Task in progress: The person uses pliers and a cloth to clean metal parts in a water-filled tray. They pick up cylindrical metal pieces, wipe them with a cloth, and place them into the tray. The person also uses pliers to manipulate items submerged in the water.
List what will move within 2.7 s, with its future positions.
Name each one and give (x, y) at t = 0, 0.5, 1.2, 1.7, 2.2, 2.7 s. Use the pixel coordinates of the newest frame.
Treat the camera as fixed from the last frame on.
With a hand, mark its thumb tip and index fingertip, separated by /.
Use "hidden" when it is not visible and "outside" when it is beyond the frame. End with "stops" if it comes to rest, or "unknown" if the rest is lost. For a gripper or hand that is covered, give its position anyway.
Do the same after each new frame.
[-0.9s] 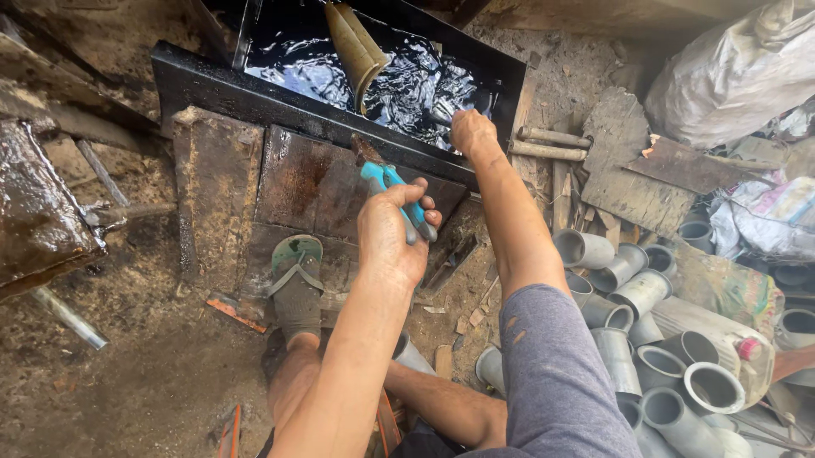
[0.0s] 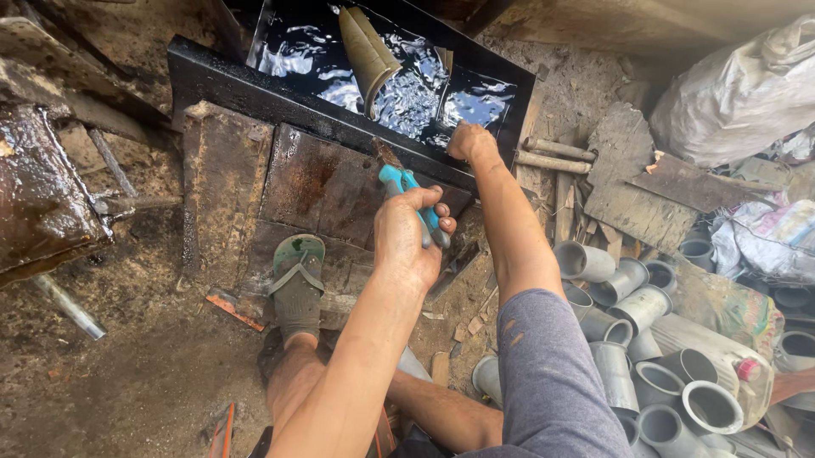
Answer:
blue-handled pliers: (404, 187) (394, 186) (382, 179) (347, 181) (338, 179) (311, 200)
black metal tongs: (439, 132) (463, 126) (373, 83) (338, 78) (413, 89) (480, 159)
flattened yellow-brown sheet: (442, 79) (427, 79) (357, 45) (331, 36) (390, 40) (442, 122)
left hand: (434, 193)/(427, 190) (425, 190)/(415, 186) (409, 183)/(405, 180) (372, 176)/(367, 172) (362, 172)/(349, 167) (335, 190)/(324, 184)
right hand: (459, 141)/(464, 131) (494, 147)/(495, 129) (403, 98)/(411, 91) (356, 85)/(366, 78) (436, 120)/(454, 120) (483, 186)/(491, 193)

